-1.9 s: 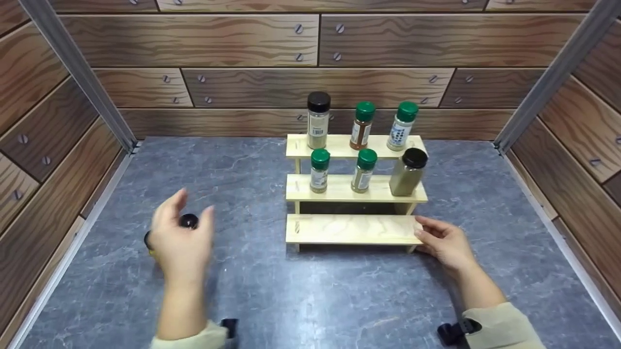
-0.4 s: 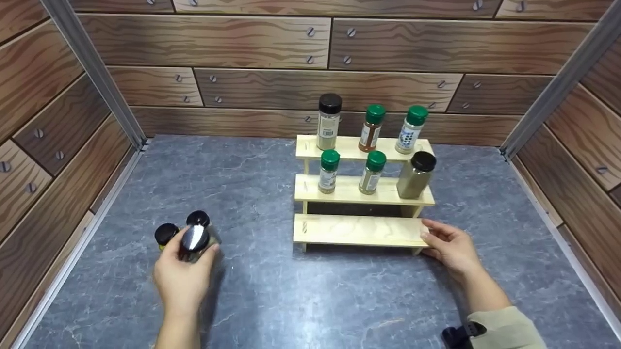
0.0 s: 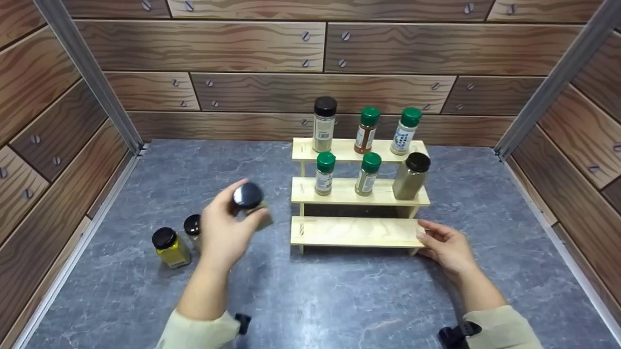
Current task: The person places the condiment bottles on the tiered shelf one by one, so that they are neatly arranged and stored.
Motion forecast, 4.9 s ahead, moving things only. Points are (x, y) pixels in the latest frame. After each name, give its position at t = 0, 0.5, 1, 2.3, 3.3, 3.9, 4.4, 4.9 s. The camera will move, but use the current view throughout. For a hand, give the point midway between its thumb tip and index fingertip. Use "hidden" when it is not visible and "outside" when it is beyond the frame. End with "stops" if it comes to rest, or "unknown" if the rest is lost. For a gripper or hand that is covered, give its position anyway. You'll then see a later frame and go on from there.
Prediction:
black-capped jar of dark green herbs: (252, 204) (309, 207) (320, 214) stops
black-capped jar with yellow label: (171, 248) (171, 248) (171, 248) (171, 248) (171, 248) (167, 247) (154, 256) (173, 219)
left hand: (268, 200) (324, 202) (335, 210) (311, 209) (170, 233) (183, 242) (166, 250) (182, 215)

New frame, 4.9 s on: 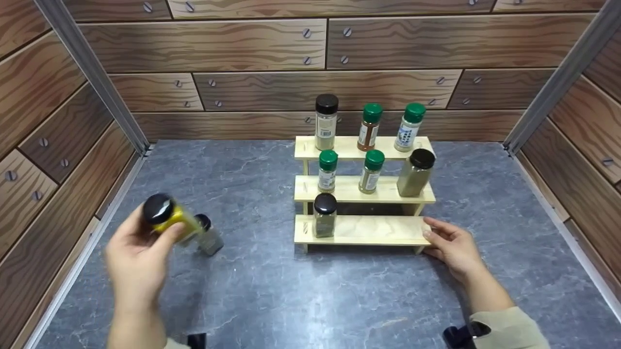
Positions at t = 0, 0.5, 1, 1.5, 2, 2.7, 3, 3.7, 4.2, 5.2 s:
black-capped jar with yellow label: (173, 219) (301, 195) (378, 209) (379, 212) (378, 215) stops
black-capped jar of gray spice: (208, 236) (208, 236) (208, 236) (208, 236) (208, 236) (208, 236) (208, 236) (208, 236) (205, 234) (292, 211)
left hand: (184, 215) (316, 192) (390, 206) (389, 209) (387, 212) (380, 210) (379, 208) (212, 203) (215, 226) (304, 205)

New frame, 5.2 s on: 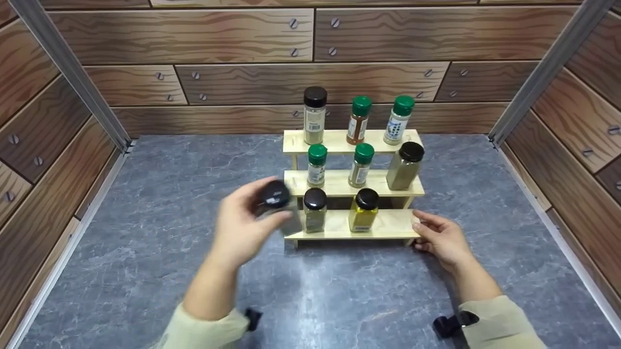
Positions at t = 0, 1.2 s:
black-capped jar of gray spice: (281, 207) (420, 206)
left hand: (294, 201) (428, 202)

